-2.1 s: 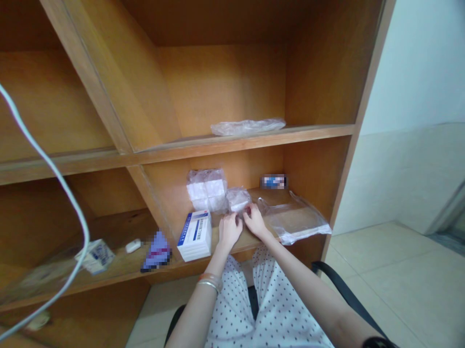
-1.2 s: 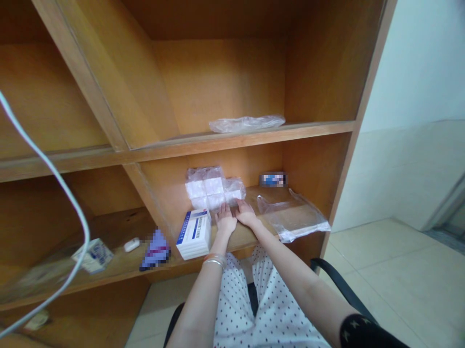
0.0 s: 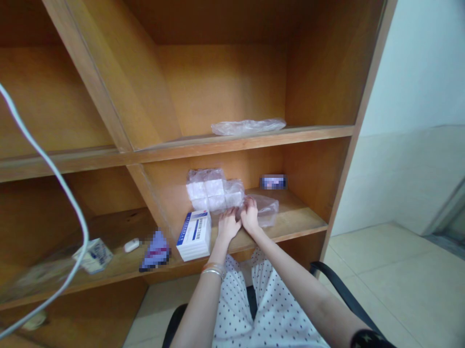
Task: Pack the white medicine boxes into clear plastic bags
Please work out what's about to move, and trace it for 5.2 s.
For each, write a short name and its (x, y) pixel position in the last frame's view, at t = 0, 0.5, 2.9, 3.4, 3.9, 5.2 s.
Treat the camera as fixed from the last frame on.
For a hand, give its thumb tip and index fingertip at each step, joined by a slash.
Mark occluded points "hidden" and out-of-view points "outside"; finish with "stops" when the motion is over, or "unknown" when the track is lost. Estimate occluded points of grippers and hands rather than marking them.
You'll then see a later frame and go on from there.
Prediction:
clear plastic bag: (262, 211) (242, 219) (245, 217) (245, 219) (247, 210) (250, 214)
left hand: (240, 218)/(239, 209) (222, 216)/(223, 206) (228, 213)/(225, 213) (227, 212)/(227, 211) (228, 210)/(231, 209) (236, 213)/(224, 223)
right hand: (247, 208)/(245, 200) (252, 211)/(247, 206) (257, 201)/(258, 207) (256, 203)/(255, 206) (266, 198)/(265, 196) (270, 206)/(270, 205)

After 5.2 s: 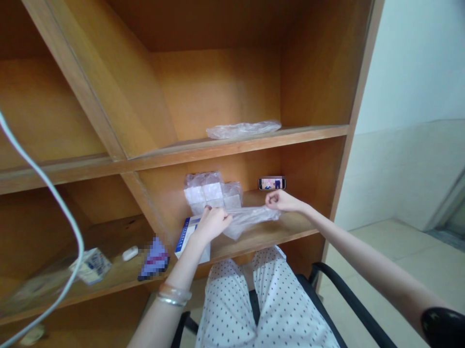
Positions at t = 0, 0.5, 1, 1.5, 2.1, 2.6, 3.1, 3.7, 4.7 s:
clear plastic bag: (248, 217) (244, 226) (239, 230) (237, 228) (236, 229) (239, 228) (244, 220) (245, 218) (247, 232)
stack of white and blue medicine boxes: (190, 236) (190, 236) (190, 236) (193, 236) (192, 239) (192, 240) (192, 243) (190, 257) (229, 205)
left hand: (235, 216)/(223, 227) (230, 235)/(230, 227) (229, 236)/(231, 226) (210, 245)/(204, 233) (210, 253)/(201, 239) (209, 258)/(201, 247) (207, 256)/(192, 250) (202, 267)/(186, 266) (227, 228)/(225, 227)

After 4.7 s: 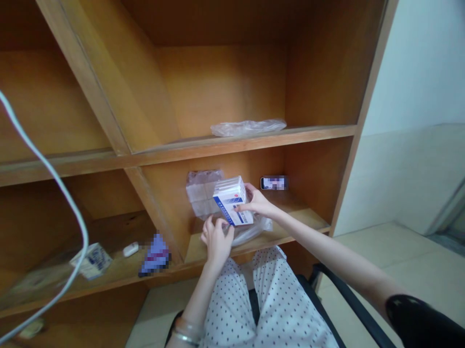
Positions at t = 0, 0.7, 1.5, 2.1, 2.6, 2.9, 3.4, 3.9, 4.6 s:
clear plastic bag: (248, 230) (221, 229) (236, 228) (244, 225) (248, 220) (245, 216) (241, 230) (242, 232) (239, 236)
stack of white and blue medicine boxes: (232, 202) (247, 228) (248, 226) (248, 225) (248, 224) (244, 226) (241, 238) stops
left hand: (229, 226)/(227, 225) (207, 229)/(212, 225) (210, 228)/(215, 224) (222, 202)/(223, 202) (220, 190)/(221, 191) (212, 186)/(213, 189) (234, 200)/(238, 197) (237, 213)/(229, 207) (232, 214)/(232, 209)
right hand: (237, 211)/(238, 189) (245, 234)/(233, 215) (248, 206)/(250, 211) (271, 217)/(276, 224) (280, 209)/(287, 211) (274, 191)/(281, 193) (231, 202)/(233, 211) (234, 204)/(234, 210) (233, 216)/(231, 215)

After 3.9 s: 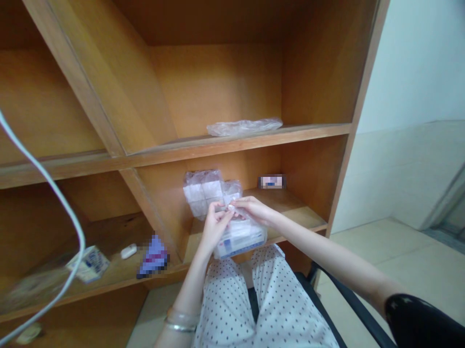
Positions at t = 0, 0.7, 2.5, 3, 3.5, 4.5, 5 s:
clear plastic bag: (239, 232) (237, 236) (238, 234) (240, 233) (250, 181) (227, 184) (227, 182)
stack of white and blue medicine boxes: (239, 238) (237, 240) (238, 237) (240, 236) (248, 182) (227, 187) (227, 185)
left hand: (234, 213)/(227, 207) (229, 215)/(229, 209) (223, 221)/(224, 220) (228, 216)/(228, 217) (225, 213)/(225, 211) (229, 216)/(228, 198) (229, 213)/(228, 209)
right hand: (231, 205)/(231, 211) (230, 216)/(228, 216) (251, 232)/(250, 227) (254, 242)/(252, 227) (254, 184)/(259, 181) (238, 206)/(237, 192) (238, 208)/(242, 195)

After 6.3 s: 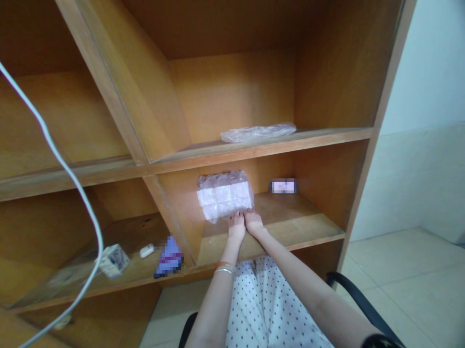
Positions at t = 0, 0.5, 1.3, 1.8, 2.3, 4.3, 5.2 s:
bagged bundle of white medicine boxes: (206, 191) (206, 191) (206, 191) (206, 191) (206, 191) (210, 191) (257, 229)
left hand: (242, 218)/(244, 217) (241, 218)/(243, 217) (241, 217)/(244, 217) (240, 216)/(242, 216) (240, 219)/(243, 218) (212, 171)/(208, 170) (256, 201)/(259, 205)
right hand: (247, 215)/(244, 217) (247, 215)/(244, 216) (247, 215)/(244, 216) (247, 214)/(246, 216) (246, 217)/(244, 219) (247, 212)/(249, 199) unknown

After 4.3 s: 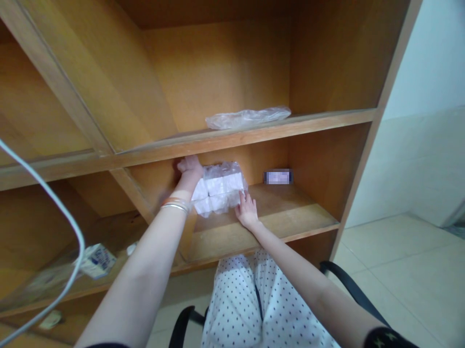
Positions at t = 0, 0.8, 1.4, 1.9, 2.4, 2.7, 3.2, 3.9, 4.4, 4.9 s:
bagged bundle of white medicine boxes: (199, 185) (248, 224) (251, 220) (250, 223) (247, 224) (248, 222) (247, 225) (252, 219) stops
left hand: (199, 163)/(195, 163) (247, 195)/(250, 199) (234, 201)/(230, 195) (228, 214)/(232, 211) (227, 221)/(225, 214) (244, 223)/(249, 218) (223, 229)/(223, 221) (228, 213)/(230, 208) (231, 206)/(234, 203) (233, 205)/(235, 205)

